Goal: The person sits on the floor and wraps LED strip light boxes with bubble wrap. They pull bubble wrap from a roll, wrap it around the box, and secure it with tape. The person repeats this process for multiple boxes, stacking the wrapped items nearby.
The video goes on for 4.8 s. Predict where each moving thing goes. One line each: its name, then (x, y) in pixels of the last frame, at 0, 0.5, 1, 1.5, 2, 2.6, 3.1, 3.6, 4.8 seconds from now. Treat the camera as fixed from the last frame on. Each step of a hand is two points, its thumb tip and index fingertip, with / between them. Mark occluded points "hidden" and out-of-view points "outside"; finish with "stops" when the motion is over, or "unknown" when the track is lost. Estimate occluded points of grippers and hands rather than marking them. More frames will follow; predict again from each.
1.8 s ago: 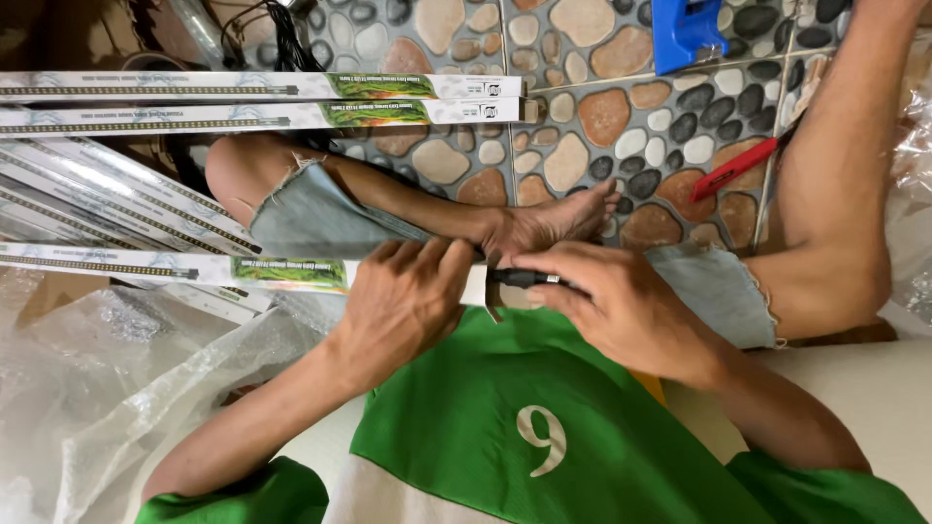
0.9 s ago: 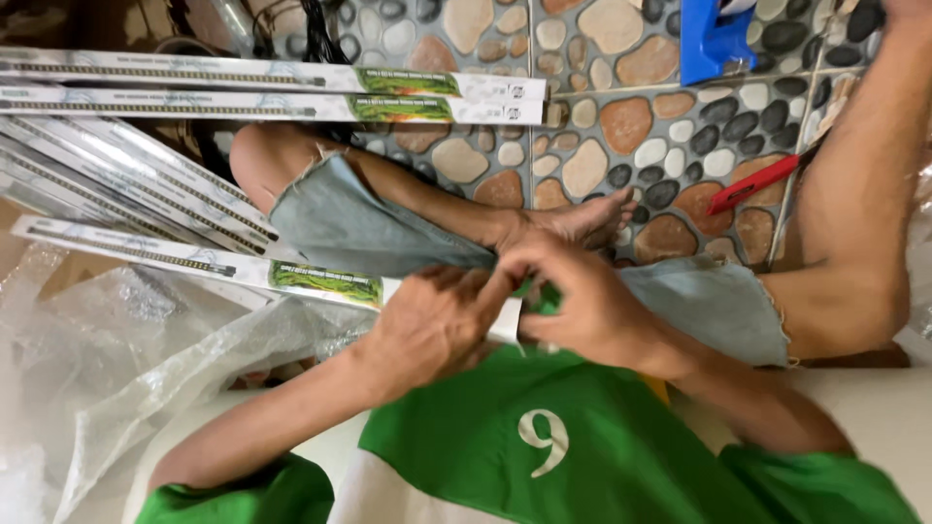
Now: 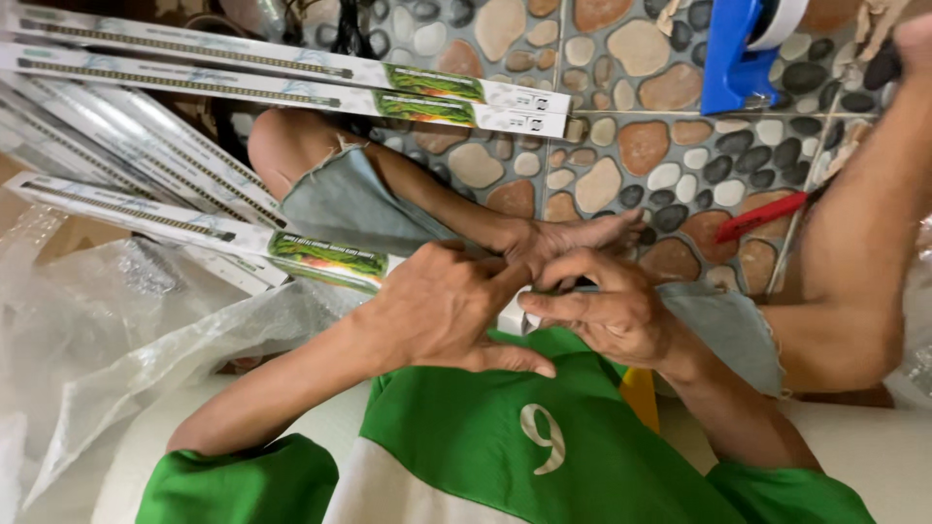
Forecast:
long white LED light box: (277, 250) (268, 250) (303, 246) outside outside stops
long white LED light box: (291, 63) (291, 63) (291, 63) (291, 63) (291, 63) (291, 63) (291, 63) (231, 62) outside
bubble-wrapped LED tube with cord: hidden hidden hidden hidden hidden outside outside (754, 85) (663, 145)
left hand: (547, 377)/(517, 297) (557, 339)/(522, 299) (388, 260)/(390, 252) (438, 155)/(430, 117) outside outside (549, 178)/(567, 153) (525, 134)/(568, 109) outside
right hand: (542, 330)/(527, 313) (524, 317)/(527, 290) (554, 300)/(551, 259) (498, 171)/(533, 123) (475, 109)/(477, 95) (507, 44)/(499, 13) (869, 304)/(898, 260) (863, 344)/(867, 318) (784, 340)/(815, 300)

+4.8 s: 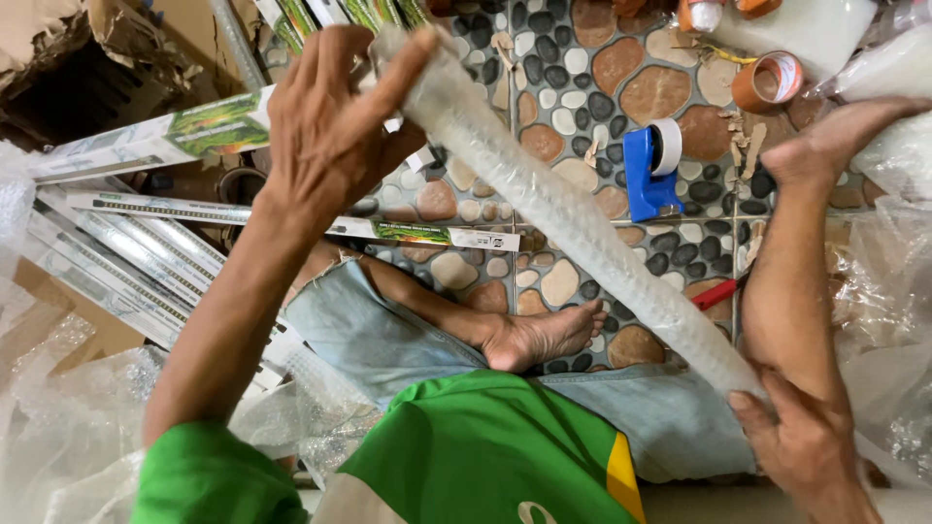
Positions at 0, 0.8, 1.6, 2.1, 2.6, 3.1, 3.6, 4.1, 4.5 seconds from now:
long white LED light box: (167, 140) (214, 254) (225, 197) stops
bubble-wrapped LED tube with cord: (582, 233) (662, 365) (627, 351) (557, 304) (498, 279) (562, 269) (564, 273) (495, 272) (518, 309)
left hand: (437, 101)/(423, 44) (471, 356)/(468, 305) (465, 324)/(464, 297) (394, 213)/(361, 215) (424, 112)/(396, 49) (532, 120)/(536, 78) (476, 97)/(507, 73) (447, 133)/(446, 80) (437, 210)/(472, 170)
right hand: (725, 389)/(743, 353) (836, 420)/(881, 404) (763, 409)/(765, 375) (686, 398)/(720, 376) (665, 189)/(665, 188) (681, 225)/(694, 236) (494, 126)/(511, 129) (445, 145)/(485, 90) (493, 316)/(521, 312)

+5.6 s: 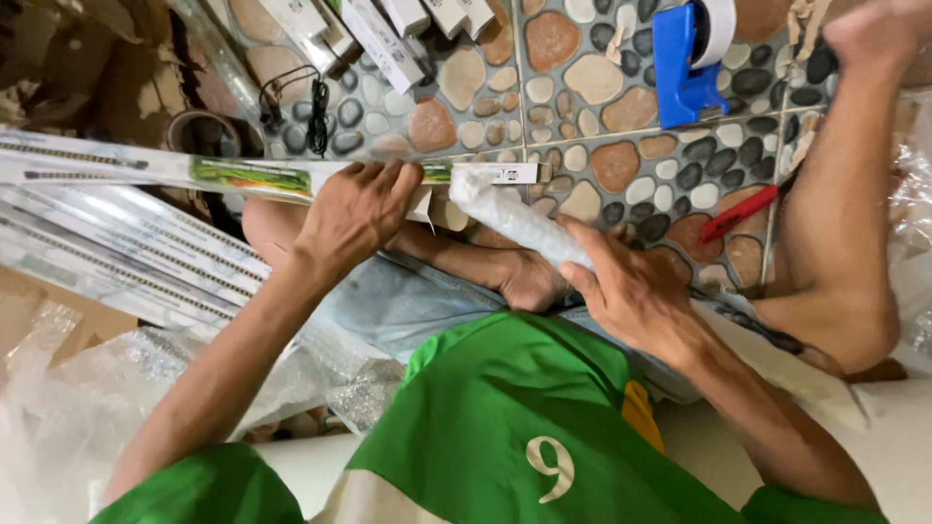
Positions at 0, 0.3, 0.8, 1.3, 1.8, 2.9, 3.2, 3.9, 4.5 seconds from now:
long white LED light box: (153, 166) (138, 174) (158, 250) (174, 275) (216, 226) (125, 155) (148, 202) (144, 285) (186, 325)
bubble-wrapped LED tube with cord: (648, 291) (691, 321) (720, 323) (563, 294) (520, 278) (413, 154) (497, 254) (535, 268) hidden
left hand: (399, 196)/(405, 193) (399, 210)/(433, 220) (492, 283)/(500, 266) (459, 277)/(461, 270) (418, 252)/(457, 249) (307, 135)/(334, 130) (427, 236)/(443, 237) (459, 273)/(483, 251) (506, 323)/(495, 296)
right hand: (568, 278)/(566, 230) (576, 300)/(556, 243) (517, 325)/(513, 243) (648, 311)/(644, 290) (711, 385)/(685, 325) (753, 360)/(746, 355) (684, 290)/(705, 272) (617, 245)/(606, 251) (586, 272)/(579, 287)

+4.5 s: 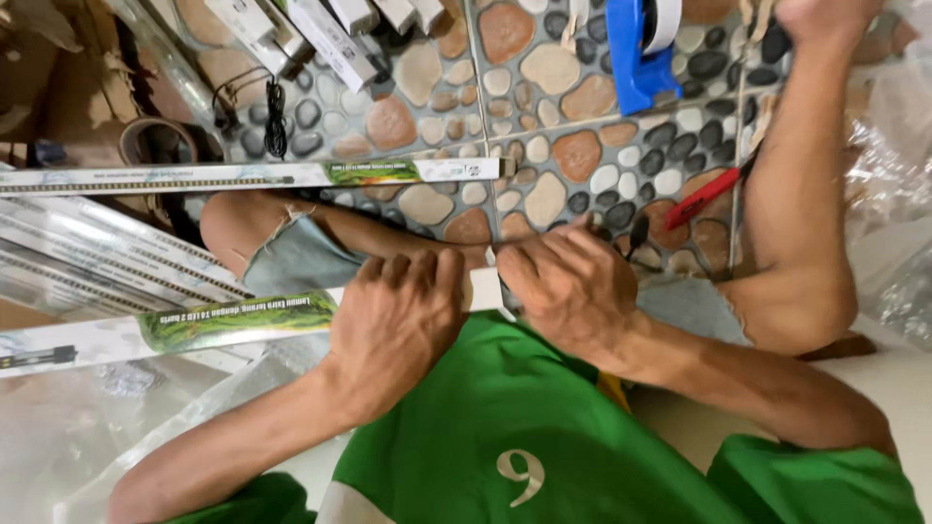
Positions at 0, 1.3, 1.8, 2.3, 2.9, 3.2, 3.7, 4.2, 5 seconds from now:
long white LED light box: (131, 338) (184, 239) (178, 254) (188, 256) (208, 259) (194, 249) (186, 254) (181, 271) (233, 273)
bubble-wrapped LED tube with cord: hidden (497, 294) (484, 317) (471, 343) (477, 336) (481, 332) (484, 376) (478, 399) hidden
left hand: (455, 317)/(440, 290) (451, 273)/(451, 266) (442, 279)/(433, 285) (447, 308)/(440, 318) (510, 374)/(459, 342) (438, 311)/(444, 312) (444, 359)/(464, 321) (450, 381)/(460, 360) (501, 375)/(494, 377)
right hand: (521, 261)/(519, 276) (531, 285)/(511, 275) (504, 341)/(475, 267) (492, 371)/(485, 319) (456, 376)/(487, 363) (470, 377)/(483, 329) (544, 412)/(508, 385) (534, 421)/(507, 410) (492, 359)/(468, 390)

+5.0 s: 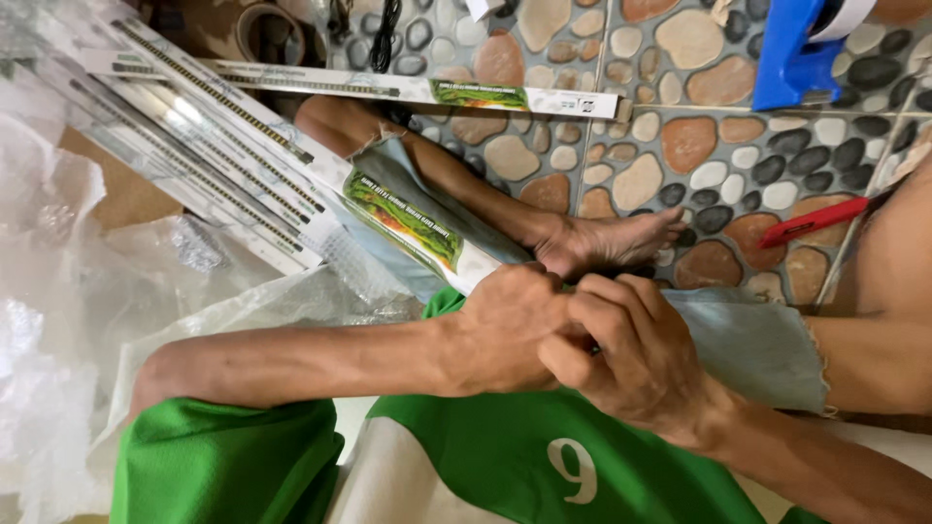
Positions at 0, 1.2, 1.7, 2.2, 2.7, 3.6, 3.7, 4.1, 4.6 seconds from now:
long white LED light box: (335, 175) (341, 149) (345, 126) (338, 119) (335, 124) (339, 140) (359, 106) outside outside
left hand: (570, 346)/(561, 346) (559, 322)/(578, 312) (609, 331)/(628, 258) (652, 301)/(735, 213) (623, 407)/(584, 272) (488, 212)/(490, 210) (536, 219)/(540, 214) (402, 61)/(382, 19) outside
right hand: (588, 323)/(558, 346) (605, 304)/(602, 313) (610, 313)/(649, 234) (622, 326)/(625, 305) (625, 319)/(607, 301) (606, 314)/(597, 268) (612, 316)/(626, 279) (488, 76)/(533, 27) (509, 26)/outside

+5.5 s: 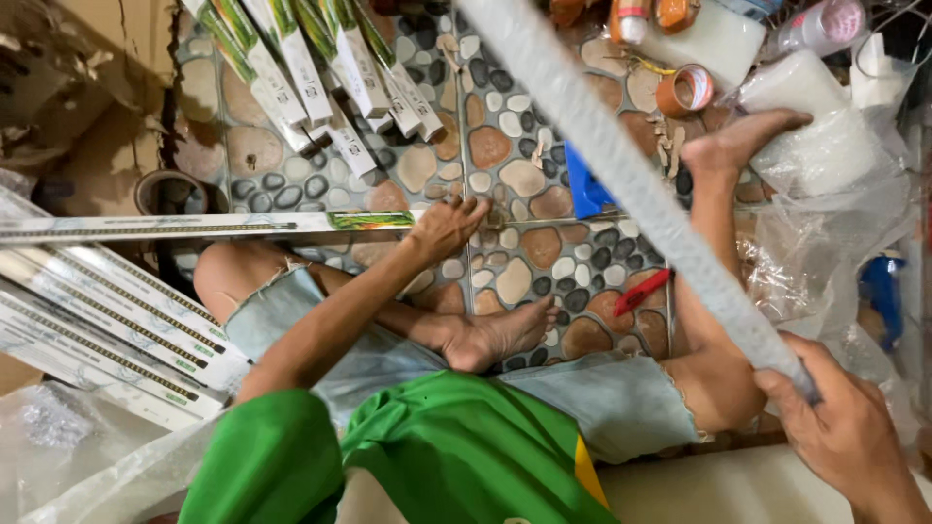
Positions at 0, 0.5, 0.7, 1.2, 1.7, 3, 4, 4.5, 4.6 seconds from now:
long white LED light box: (240, 224) (93, 167) (59, 153) (102, 249) (76, 302) (134, 298) stops
bubble-wrapped LED tube with cord: (626, 175) (550, 206) (559, 204) (640, 297) (573, 318) (359, 236) (528, 197) (526, 239) (522, 232)
left hand: (473, 232)/(493, 204) (406, 157)/(374, 141) (369, 146)/(331, 71) (420, 330)/(417, 280) (428, 363)/(430, 296) (218, 108)/(222, 99) outside outside outside
right hand: (768, 384)/(775, 348) (732, 349)/(729, 314) (748, 325)/(751, 290) (799, 315)/(799, 260) (666, 313)/(674, 328) (627, 211)/(635, 200) outside outside outside

